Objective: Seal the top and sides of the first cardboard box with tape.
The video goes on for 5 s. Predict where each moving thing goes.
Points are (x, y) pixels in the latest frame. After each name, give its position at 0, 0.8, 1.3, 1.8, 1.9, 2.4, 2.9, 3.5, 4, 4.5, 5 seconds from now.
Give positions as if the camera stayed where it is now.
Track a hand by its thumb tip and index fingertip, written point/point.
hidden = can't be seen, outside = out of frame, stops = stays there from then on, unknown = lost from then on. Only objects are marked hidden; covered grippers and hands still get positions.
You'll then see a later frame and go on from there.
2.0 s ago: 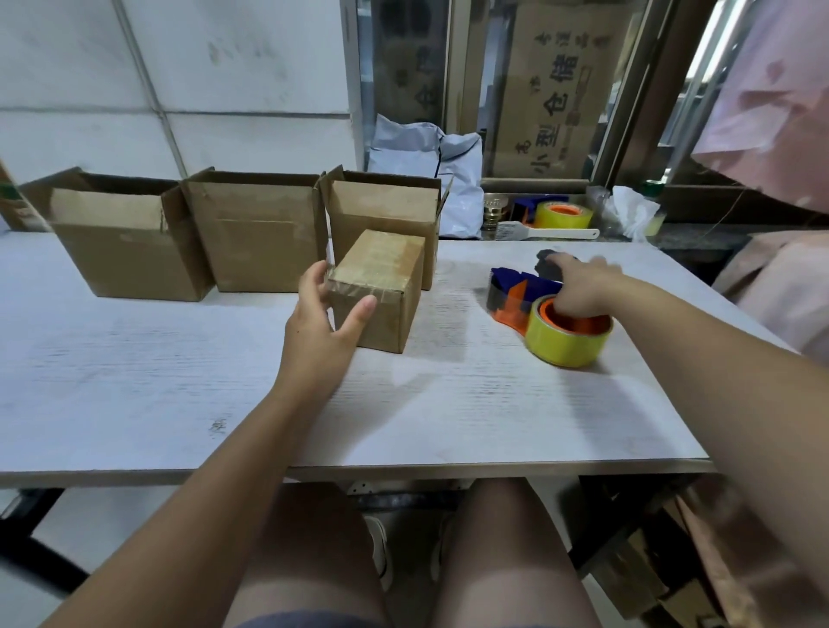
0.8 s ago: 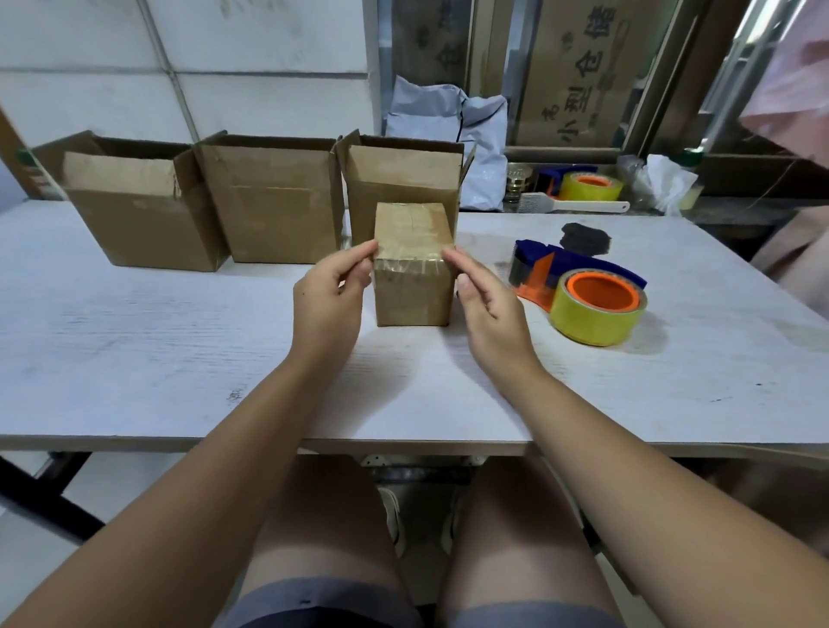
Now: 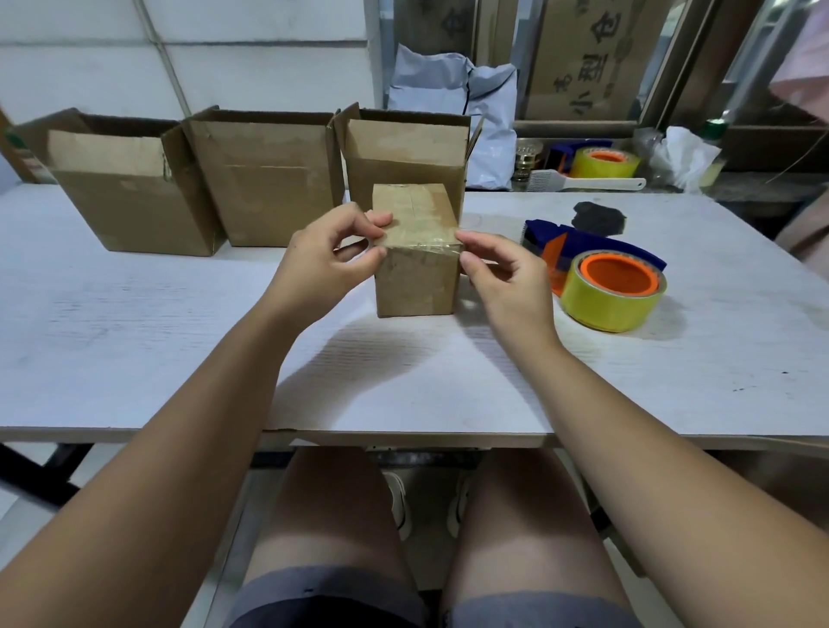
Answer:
small taped cardboard box: (417, 250) (417, 246) (419, 246) (418, 246) (419, 247) (417, 248) (417, 248) (417, 245) (417, 245) (414, 245) (422, 279)
left hand: (380, 252)/(376, 246) (393, 223)/(381, 241) (407, 246)/(388, 234) (403, 243)/(386, 234) (404, 243)/(387, 236) (402, 243)/(382, 237) (397, 242)/(384, 237) (389, 244)/(386, 236) (384, 245)/(389, 241) (375, 236)/(393, 238) (368, 219)/(374, 200)
right hand: (465, 253)/(458, 227) (460, 262)/(455, 244) (459, 225)/(459, 247) (464, 247)/(458, 237) (465, 247)/(459, 242) (465, 247)/(462, 246) (434, 243)/(432, 209) (440, 242)/(425, 220) (454, 241)/(429, 221) (453, 237)/(434, 211) (422, 295)/(418, 247)

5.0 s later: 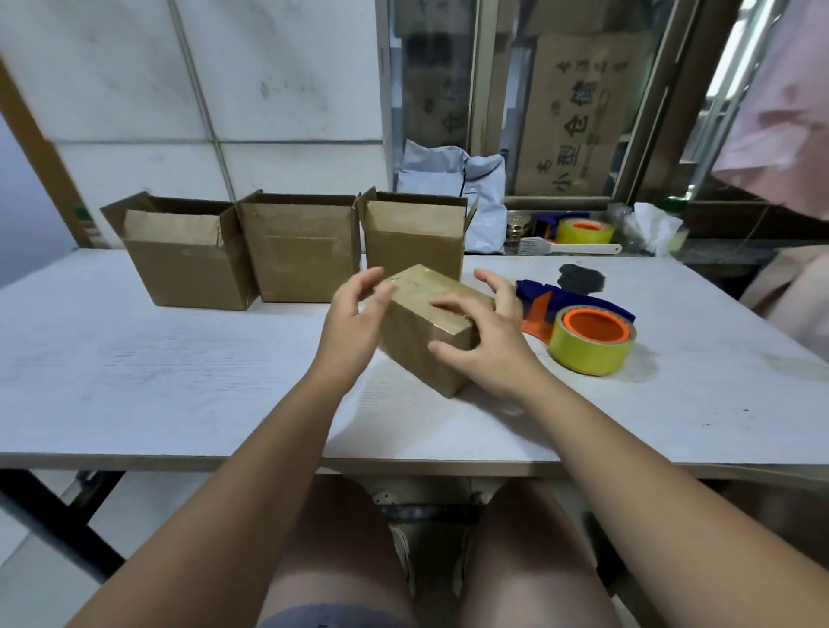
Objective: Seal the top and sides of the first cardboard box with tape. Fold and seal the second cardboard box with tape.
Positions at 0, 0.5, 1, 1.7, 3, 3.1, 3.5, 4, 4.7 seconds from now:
small taped cardboard box: (431, 329) (468, 260) (584, 199) (583, 258) (586, 245) stops
brown cardboard box with flaps: (414, 238) (414, 238) (414, 238) (414, 238) (443, 288) (443, 285) (441, 287) (443, 282) (440, 278)
left hand: (387, 282)/(391, 266) (408, 248)/(404, 225) (513, 195)/(530, 194) (548, 202)/(548, 199) (494, 242)/(472, 267) (464, 212)/(444, 231) (423, 253)/(395, 213) (438, 269)/(423, 238) (454, 251)/(429, 252)
right hand: (430, 343)/(427, 303) (496, 271)/(539, 235) (620, 195)/(642, 165) (608, 226)/(598, 206) (490, 242)/(463, 223) (496, 254)/(461, 217) (490, 266)/(466, 216) (487, 253)/(480, 191) (457, 254)/(459, 247)

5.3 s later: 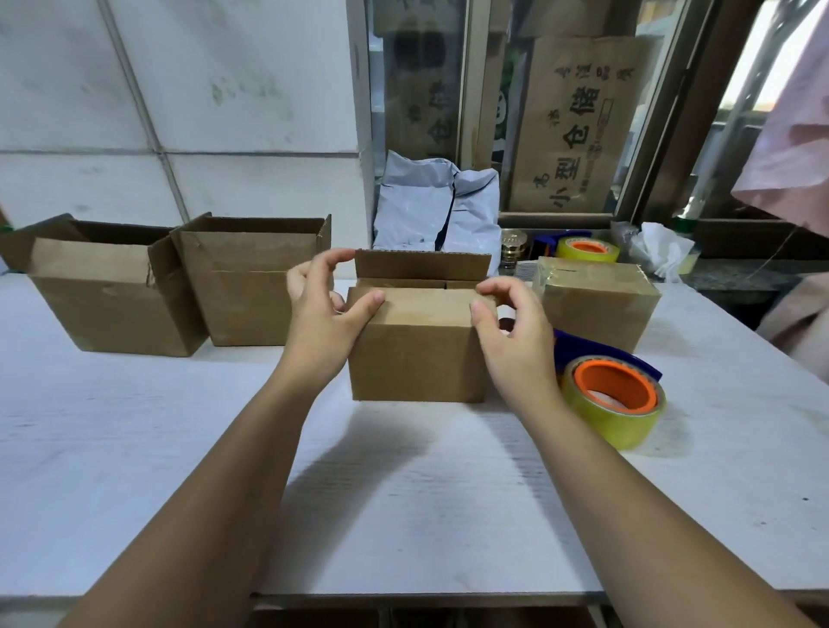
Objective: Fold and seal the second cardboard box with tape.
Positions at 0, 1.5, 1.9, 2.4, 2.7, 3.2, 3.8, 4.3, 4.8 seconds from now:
brown cardboard box with flaps: (418, 337) (429, 343) (430, 347) (433, 353) (428, 360) stops
blue and orange tape dispenser with yellow roll: (604, 390) (585, 387) (571, 362) (556, 250) (476, 235) (456, 240) (431, 252) stops
left hand: (379, 288)/(358, 247) (447, 324)/(418, 303) (451, 326)/(421, 306) (465, 301)/(435, 308) (452, 236)/(442, 251) (384, 241)/(396, 235) (348, 276)/(353, 277) (375, 252)/(375, 271) (359, 257)/(358, 239)
right hand: (476, 302)/(474, 291) (611, 374)/(579, 331) (592, 360)/(609, 349) (574, 262)/(568, 223) (503, 245)/(505, 184) (494, 258)/(486, 188) (475, 263)/(463, 189) (486, 262)/(469, 190) (487, 267)/(477, 191)

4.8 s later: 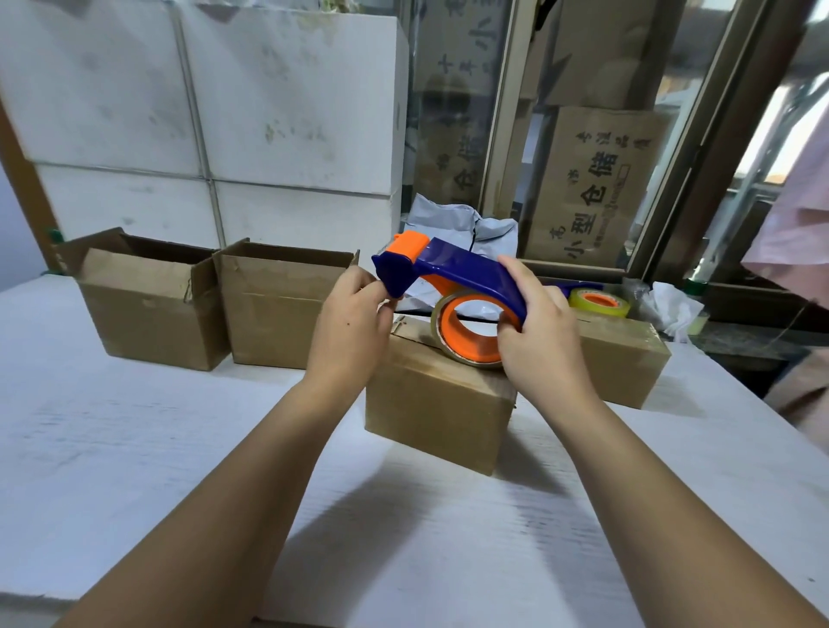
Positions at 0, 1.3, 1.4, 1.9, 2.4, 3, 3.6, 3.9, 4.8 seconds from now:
blue and orange tape dispenser with yellow roll: (459, 300) (455, 301) (456, 301) (459, 299) (458, 298) (454, 300) (442, 304) stops
left hand: (385, 294)/(385, 277) (366, 296)/(379, 288) (376, 295)/(388, 287) (374, 299)/(393, 282) (367, 289)/(385, 278) (362, 313)/(377, 315) (360, 338)/(376, 335) (356, 341)/(373, 338) (363, 345)/(373, 317)
right hand: (505, 315)/(501, 246) (504, 313)/(497, 243) (504, 314)/(500, 245) (504, 319)/(506, 248) (503, 318)/(507, 248) (500, 316)/(495, 245) (484, 310)/(475, 239) stops

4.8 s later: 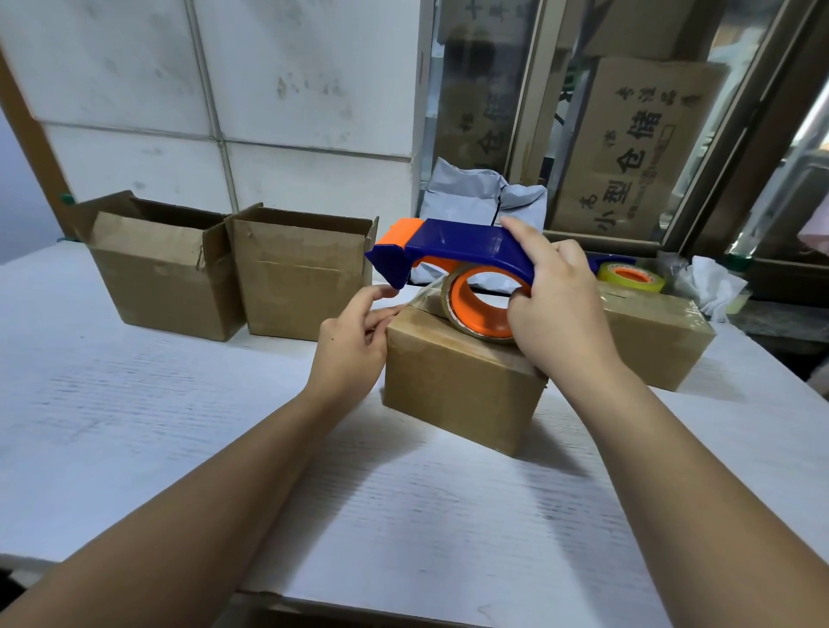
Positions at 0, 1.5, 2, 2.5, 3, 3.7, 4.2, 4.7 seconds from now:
brown cardboard box with flaps: (462, 375) (468, 375) (470, 374) (476, 376) (488, 376) (490, 382) stops
blue and orange tape dispenser with yellow roll: (466, 276) (462, 272) (474, 275) (517, 253) (536, 266) (572, 267) (606, 278) (633, 284)
left hand: (383, 318)/(394, 288) (493, 313)/(479, 296) (500, 323)/(467, 286) (511, 327)/(454, 261) (525, 337)/(456, 299) (523, 338)/(464, 282) (519, 318)/(463, 287) (482, 310)/(460, 286)
right hand: (515, 285)/(509, 204) (493, 244)/(458, 190) (486, 258)/(460, 215) (534, 279)/(544, 196) (564, 269)/(531, 199) (602, 298)/(609, 208) (636, 303)/(634, 215) (636, 321)/(687, 240)

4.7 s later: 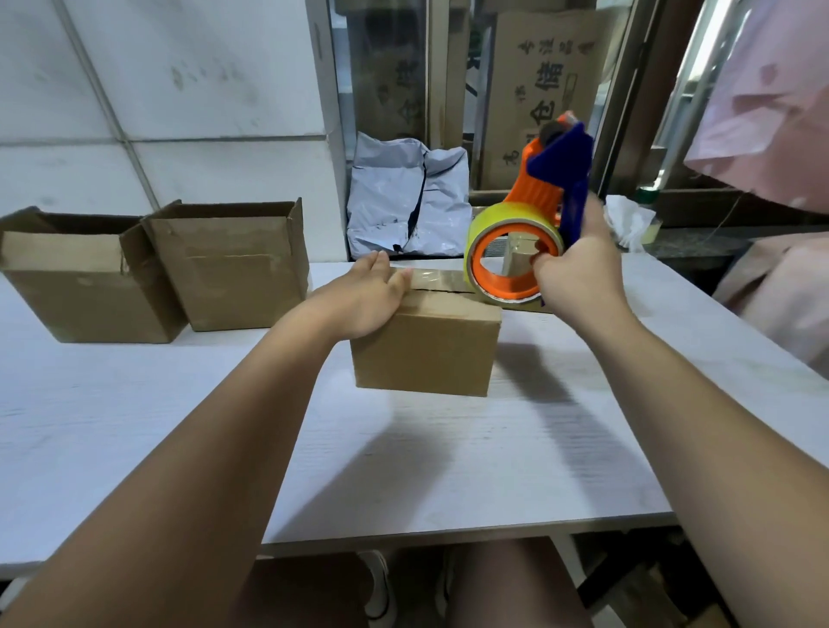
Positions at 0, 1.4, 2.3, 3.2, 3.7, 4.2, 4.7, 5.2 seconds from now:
brown cardboard box with flaps: (425, 330) (405, 335) (378, 341) (378, 339) (376, 338) (366, 333) (358, 324) (353, 321)
blue and orange tape dispenser with yellow roll: (530, 224) (532, 294) (506, 292) (535, 323) (528, 311) (527, 285) (530, 281) (543, 313)
left hand: (404, 269)/(386, 252) (399, 267)/(372, 256) (430, 272)/(416, 271) (432, 274)/(417, 275) (427, 272)/(419, 269) (497, 340)/(467, 278) (471, 304)/(453, 267) (491, 345)/(457, 295)
right hand: (536, 256)/(567, 177) (544, 327)/(566, 269) (531, 318)/(517, 266) (566, 322)/(542, 275) (530, 285)/(481, 246) (503, 247)/(464, 246) (510, 243)/(473, 243) (535, 286)/(489, 291)

